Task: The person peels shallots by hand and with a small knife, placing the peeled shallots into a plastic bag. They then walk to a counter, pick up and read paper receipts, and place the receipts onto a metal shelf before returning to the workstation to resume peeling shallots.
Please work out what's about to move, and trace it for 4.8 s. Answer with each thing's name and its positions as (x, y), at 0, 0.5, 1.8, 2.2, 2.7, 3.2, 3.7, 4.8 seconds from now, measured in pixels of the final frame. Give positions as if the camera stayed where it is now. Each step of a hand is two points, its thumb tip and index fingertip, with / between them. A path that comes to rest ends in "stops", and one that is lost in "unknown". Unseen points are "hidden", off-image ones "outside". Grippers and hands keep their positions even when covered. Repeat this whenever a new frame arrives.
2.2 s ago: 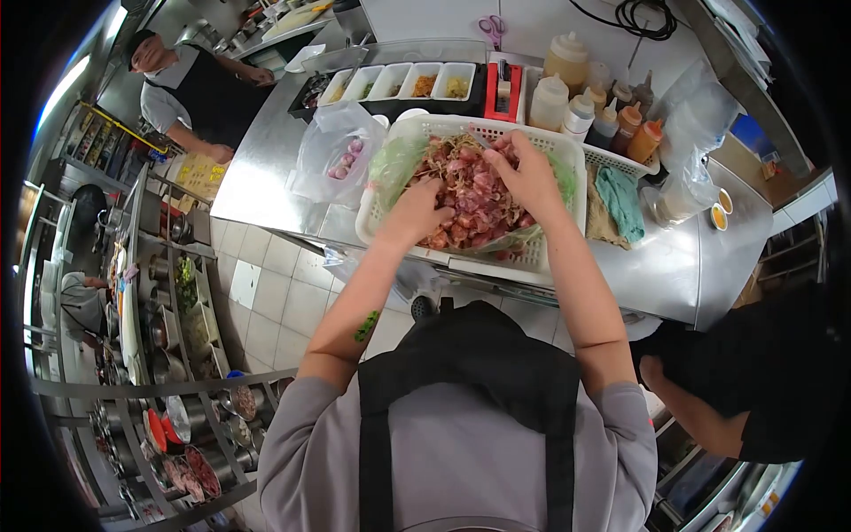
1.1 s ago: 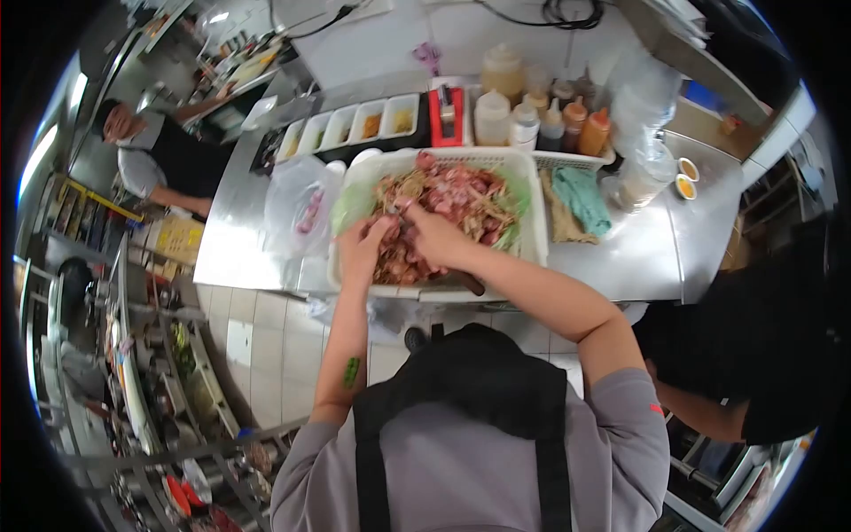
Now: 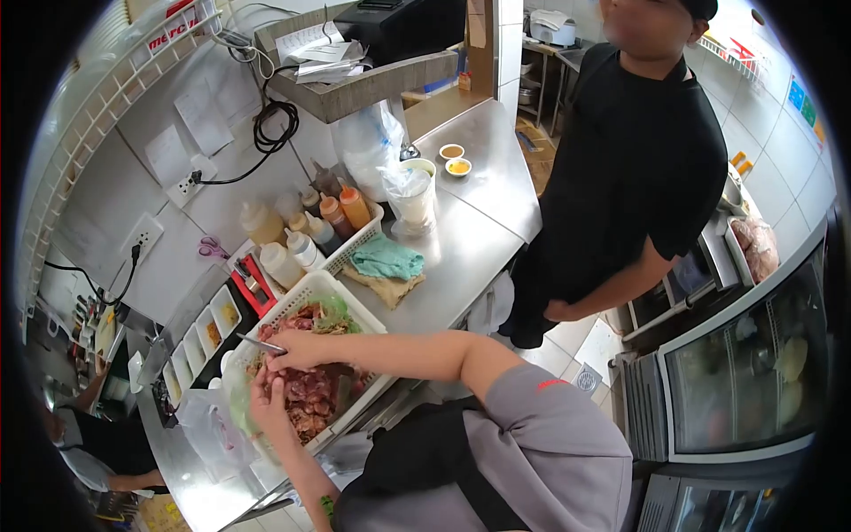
small knife with dark handle: (279, 351) hidden (261, 381) (263, 382) (263, 363) (259, 379) (268, 381) (258, 382)
left hand: (275, 381)/(265, 369) (244, 377)/(244, 370) (255, 389)/(253, 377) (265, 389)/(269, 382) (264, 387)/(255, 369) (260, 388)/(257, 376) (262, 390)/(258, 374) (266, 385)/(256, 371)
right hand: (272, 370)/(275, 368) (260, 366)/(265, 362) (267, 384)/(249, 370) (269, 387)/(253, 377) (264, 369)/(259, 364) (265, 380)/(246, 365) (274, 382)/(255, 374) (264, 382)/(262, 376)

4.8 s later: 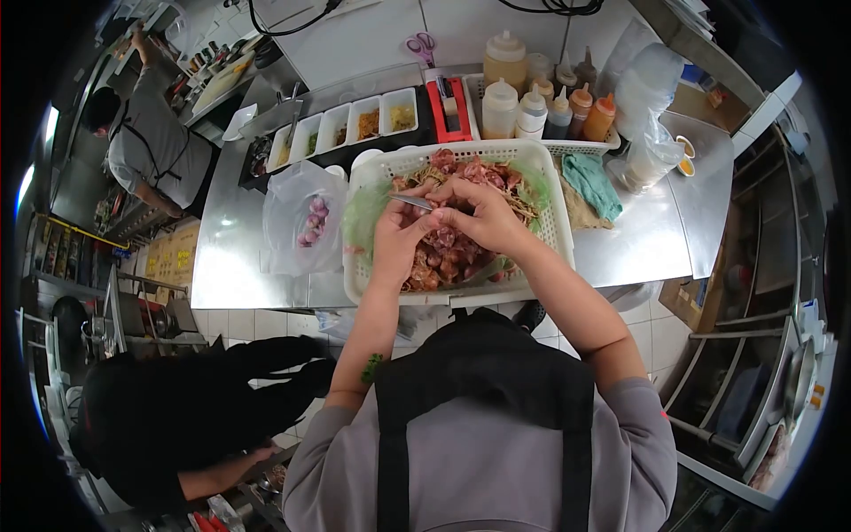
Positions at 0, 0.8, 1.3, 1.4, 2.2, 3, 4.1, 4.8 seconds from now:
left hand: (433, 215)/(428, 193) (414, 212)/(404, 191) (415, 211)/(408, 196) (417, 210)/(409, 190) (419, 217)/(410, 197) (405, 209)/(397, 188) (409, 211)/(403, 190) (400, 206)/(409, 189)
right hand: (438, 212)/(437, 204) (439, 221)/(418, 197) (436, 217)/(421, 199) (437, 214)/(422, 197) (439, 214)/(427, 188) (437, 219)/(422, 193) (441, 207)/(430, 185) (446, 206)/(440, 192)

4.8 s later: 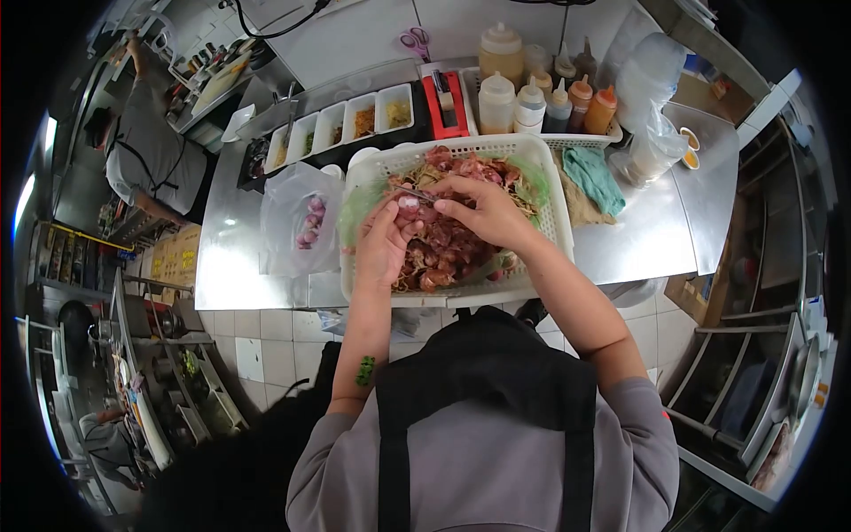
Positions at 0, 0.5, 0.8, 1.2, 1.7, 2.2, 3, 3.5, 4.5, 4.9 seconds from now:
small knife with dark handle: (432, 199) (429, 205) (426, 208) (423, 209) (432, 195) (433, 195) (437, 188) (424, 206) (439, 190) (444, 182)
left hand: (393, 208)/(402, 190) (390, 207)/(395, 185) (392, 208)/(397, 189) (393, 209)/(399, 191) (400, 215)/(400, 188) (399, 211)/(397, 188) (409, 216)/(406, 189) (390, 206)/(389, 182) stops
right hand: (439, 206)/(434, 192) (436, 209)/(421, 189) (429, 219)/(414, 194) (429, 220)/(414, 196) (435, 205)/(426, 188) (440, 204)/(435, 192) (443, 199)/(433, 182) (430, 215)/(417, 186) (439, 194)/(428, 180) (445, 190)/(439, 170)

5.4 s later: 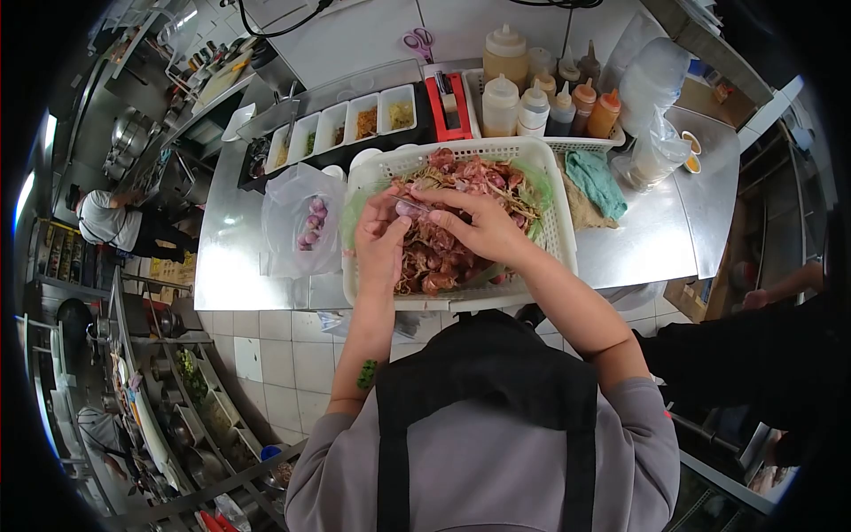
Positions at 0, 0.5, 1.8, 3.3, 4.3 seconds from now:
small knife with dark handle: (431, 209) (429, 205) (436, 199) (448, 192) (456, 189)
purple shallot: (407, 209) (411, 207) (410, 209) (396, 201) (356, 221)
left hand: (406, 219)/(394, 187) (412, 217)/(403, 198) (403, 219)/(395, 200) (386, 209)/(390, 185) (354, 219)/(354, 201)
right hand: (433, 221)/(419, 193) (434, 214)/(421, 193) (439, 211)/(426, 189) (450, 196)/(445, 176) (461, 190)/(462, 173)

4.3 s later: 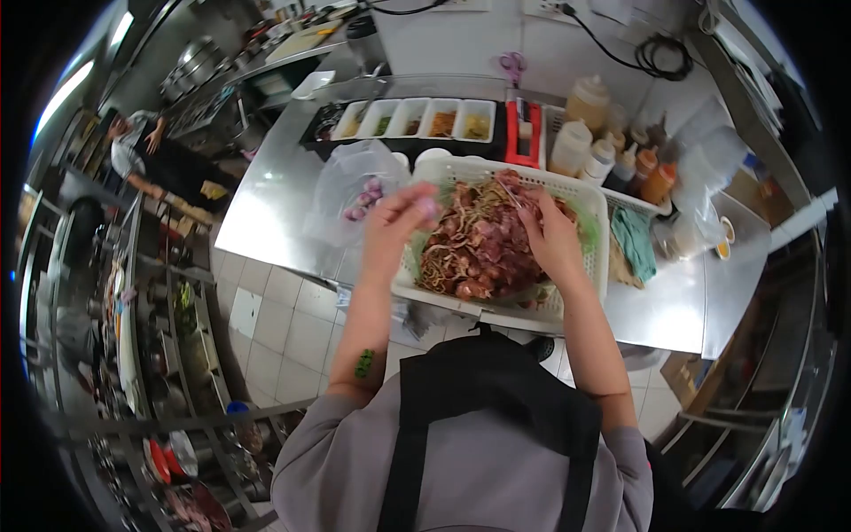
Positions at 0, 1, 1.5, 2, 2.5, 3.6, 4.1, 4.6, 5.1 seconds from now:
small knife with dark handle: (521, 209) (533, 218) (504, 244) (505, 252) (508, 232) (535, 235) (541, 250) stops
reddish unpeeled shallot: hidden hidden (431, 226) (474, 210) (475, 214) (468, 233) hidden hidden hidden
left hand: (425, 205)/(428, 189) (437, 233)/(436, 225) (444, 228)/(424, 228) (478, 205)/(482, 205) (475, 212)/(478, 203) (469, 244)/(470, 223) (475, 246)/(472, 217) (633, 348)/(647, 332) (625, 303)/(623, 297)
right hand: (526, 210)/(530, 196) (528, 213)/(529, 201) (501, 240)/(494, 216) (496, 234)/(494, 212) (506, 237)/(505, 202) (523, 232)/(528, 213) (602, 250)/(602, 233) (629, 282)/(631, 271) (727, 254)/(736, 232)

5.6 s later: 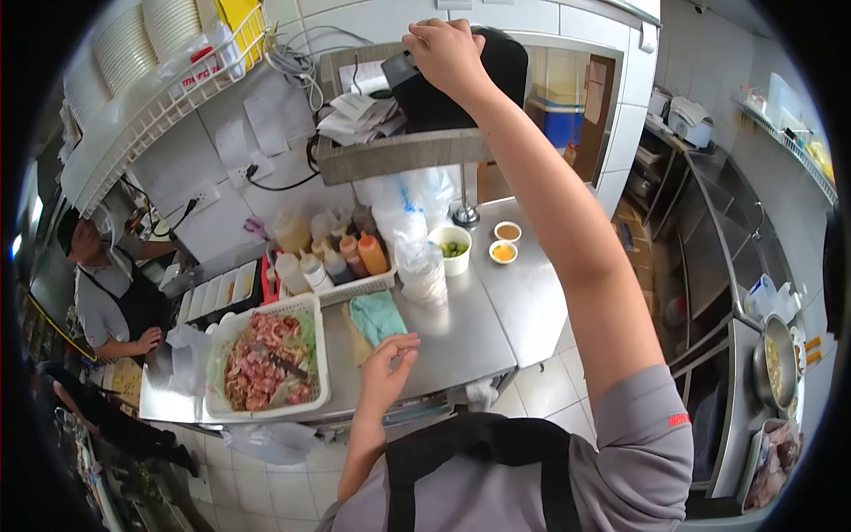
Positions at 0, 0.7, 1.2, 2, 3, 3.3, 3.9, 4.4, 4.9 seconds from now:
white paper receipt: hidden hidden (576, 56) (605, 249) (470, 184) (479, 178) stops
white paper receipt: hidden hidden hidden (549, 251) (538, 228) (549, 211) (549, 191) (546, 217) (548, 187)
white paper receipt: hidden hidden hidden (534, 270) (539, 245) (535, 216) (532, 196) (516, 212) (514, 206)
left hand: (414, 353)/(416, 343) (557, 260)/(560, 258) (574, 289)/(578, 278) (532, 252)/(548, 242) (541, 223)/(528, 231) (550, 202)/(532, 206) (566, 223)/(559, 231) (507, 214)/(500, 215) (518, 206)/(501, 206)
right hand: (405, 40)/(409, 34) (417, 40)/(411, 22) outside (620, 234)/(616, 226) (471, 178)/(466, 179) (510, 183)/(504, 189) (551, 181)/(537, 177) (554, 206)/(547, 204) (551, 176)/(550, 178)

